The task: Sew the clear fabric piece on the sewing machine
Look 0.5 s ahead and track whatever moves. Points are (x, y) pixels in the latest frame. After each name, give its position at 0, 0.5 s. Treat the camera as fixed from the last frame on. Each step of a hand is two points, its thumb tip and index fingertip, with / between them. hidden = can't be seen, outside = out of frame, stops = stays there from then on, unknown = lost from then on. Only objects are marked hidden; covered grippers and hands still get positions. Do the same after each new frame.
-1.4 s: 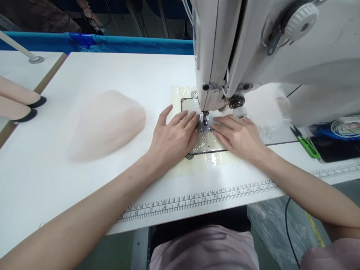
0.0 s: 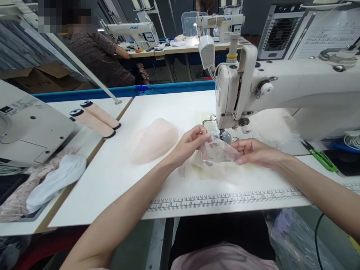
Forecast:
right hand: (236, 164)/(223, 150) (234, 168)/(223, 160)

